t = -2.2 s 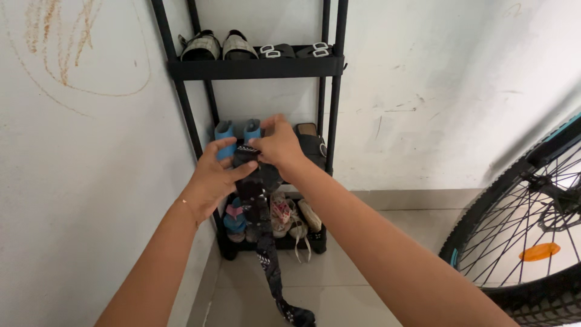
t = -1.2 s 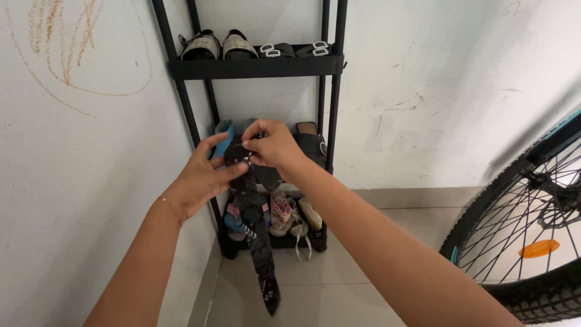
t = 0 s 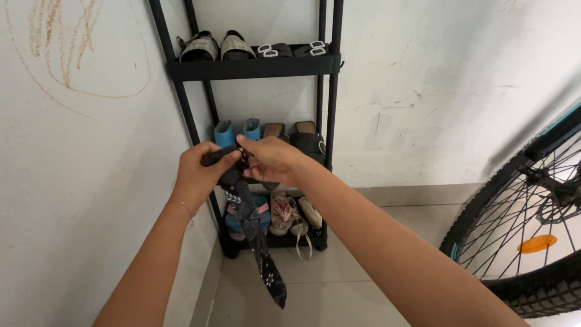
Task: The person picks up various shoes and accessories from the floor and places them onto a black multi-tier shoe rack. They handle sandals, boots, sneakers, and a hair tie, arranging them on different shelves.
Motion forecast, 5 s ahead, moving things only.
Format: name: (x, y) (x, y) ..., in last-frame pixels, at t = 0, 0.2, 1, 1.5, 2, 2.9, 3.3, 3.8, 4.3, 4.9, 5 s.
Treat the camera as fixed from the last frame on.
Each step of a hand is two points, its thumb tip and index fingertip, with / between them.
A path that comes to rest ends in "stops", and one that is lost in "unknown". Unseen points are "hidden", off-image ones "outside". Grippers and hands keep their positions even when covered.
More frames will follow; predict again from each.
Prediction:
black patterned bandana: (241, 200) (235, 192) (234, 179) (244, 192) (226, 165) (230, 158) (242, 157) (235, 116) (235, 44) (235, 166) (234, 171)
left hand: (240, 155)/(230, 159) (226, 144)/(219, 153) (240, 169)/(240, 162) (229, 155)/(225, 159) (214, 159)/(222, 160) (220, 152)/(228, 157) (223, 144)/(237, 160) (226, 117)/(222, 115) (231, 66)/(224, 55) (222, 166)/(222, 161) (223, 172)/(222, 166)
right hand: (236, 139)/(241, 160) (225, 168)/(231, 172) (237, 147)/(245, 141) (232, 141)/(238, 167) (226, 169)/(227, 145) (234, 169)/(234, 155) (238, 156)/(256, 158) (242, 122)/(244, 117) (254, 54)/(246, 45) (241, 170)/(242, 162) (242, 176)/(242, 167)

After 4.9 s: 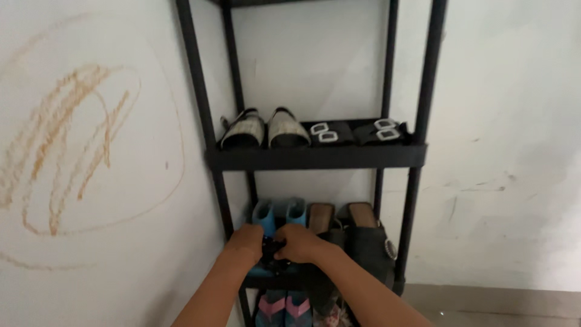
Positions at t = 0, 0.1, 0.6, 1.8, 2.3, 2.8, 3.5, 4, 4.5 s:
black patterned bandana: (272, 253) (271, 259) (276, 269) stops
left hand: (256, 250)/(256, 243) (257, 258)/(255, 250) (266, 274)/(269, 255) outside outside outside outside/(254, 321) outside outside
right hand: (279, 259)/(280, 247) (280, 266)/(280, 252) (291, 274)/(290, 263) outside outside outside outside outside outside

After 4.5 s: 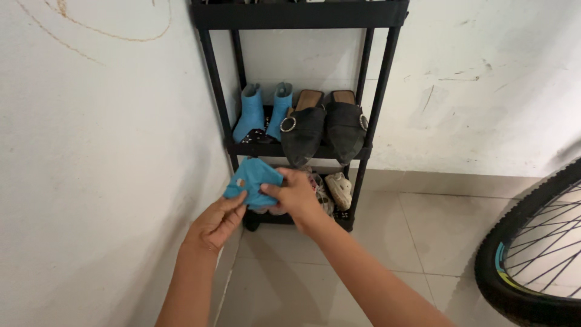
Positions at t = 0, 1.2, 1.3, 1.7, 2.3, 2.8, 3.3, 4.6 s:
blue fabric bow: (254, 183) (250, 199) (250, 194) (250, 194) (277, 212) (294, 211) (294, 205) (294, 205)
left hand: (240, 191)/(242, 187) (251, 198)/(249, 185) (251, 191)/(247, 185) (231, 184)/(248, 183) (275, 220)/(270, 211) (286, 226)/(288, 223) (287, 235)/(288, 207) (245, 279)/(237, 283)
right hand: (262, 185)/(261, 179) (256, 198)/(253, 189) (258, 191)/(256, 187) (273, 186)/(255, 188) (298, 218)/(289, 211) (309, 226)/(302, 223) (306, 234)/(307, 208) (273, 253)/(274, 262)

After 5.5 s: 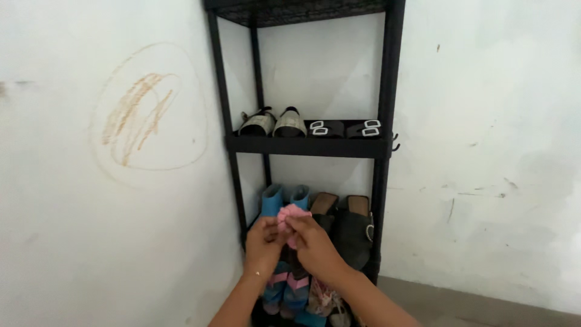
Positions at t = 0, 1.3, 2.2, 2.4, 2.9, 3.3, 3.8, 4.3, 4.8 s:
pink scrunchie: (292, 219) (356, 215) (334, 281) (313, 318) outside outside outside stops
black pointed mule with buckle: (322, 213) (321, 222) outside outside outside outside outside stops
black pointed mule with buckle: (353, 232) (354, 255) outside outside outside outside stops
pink patterned child's shoe: (321, 296) (321, 296) (321, 296) (321, 296) (321, 296) (321, 296) (321, 284) (316, 285) outside
cream clog: (360, 301) (360, 301) (360, 301) (360, 301) (360, 301) (360, 301) (354, 304) (338, 298) outside
left hand: (291, 231)/(285, 225) (340, 231)/(331, 212) (294, 304)/(290, 306) outside outside outside/(299, 326) (329, 296)/(329, 284) (325, 306)/(326, 290) outside
right hand: (301, 240)/(287, 221) (340, 236)/(347, 231) (320, 316)/(306, 303) outside outside outside (353, 300)/(361, 278) (332, 300)/(331, 282) outside

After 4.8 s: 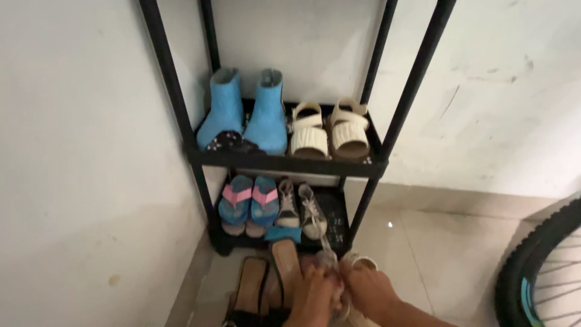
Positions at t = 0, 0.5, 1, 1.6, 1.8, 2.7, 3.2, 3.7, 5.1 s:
pink patterned child's shoe: (327, 277) (320, 275) (316, 271) stops
cream clog: (360, 280) (352, 290) (348, 280) stops
gray lace-up sneaker: (288, 204) (288, 204) (288, 204) (283, 188) (282, 186) (267, 212) (114, 111) outside outside
gray sneaker with loose lace: (312, 212) (312, 212) (312, 212) (304, 194) (304, 194) (299, 205) (219, 76) outside outside
left hand: (337, 300)/(336, 280) (327, 308)/(328, 291) (311, 238)/(308, 212) (291, 212)/(292, 184) (291, 209)/(284, 174) (274, 194)/(264, 193) (174, 77)/(151, 75) outside outside
right hand: (349, 287)/(344, 269) (334, 297)/(332, 260) (318, 234)/(318, 212) (305, 212)/(304, 183) (300, 212)/(310, 182) (290, 189)/(314, 169) (181, 62)/(225, 25) outside outside

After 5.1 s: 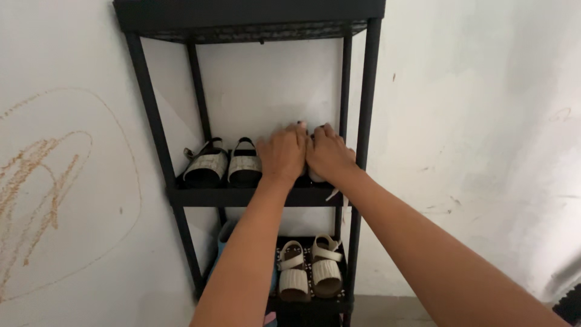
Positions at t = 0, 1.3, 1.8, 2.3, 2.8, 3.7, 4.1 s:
cream strap sandal: (293, 272) (293, 273) (293, 265) (265, 251) (104, 199) (214, 132) (208, 134)
cream strap sandal: (326, 267) (323, 268) (327, 262) (299, 249) (164, 235) (244, 144) (248, 142)
left hand: (299, 125)/(292, 117) (296, 288)/(304, 255) (292, 282)/(300, 259) (256, 266)/(269, 239) (95, 229)/(131, 180) (205, 146)/(213, 117) (221, 134)/(206, 105)
right hand: (309, 135)/(319, 125) (317, 294)/(312, 260) (326, 277)/(320, 258) (292, 280)/(294, 247) (171, 247)/(154, 202) (240, 152)/(240, 135) (234, 144)/(232, 126)

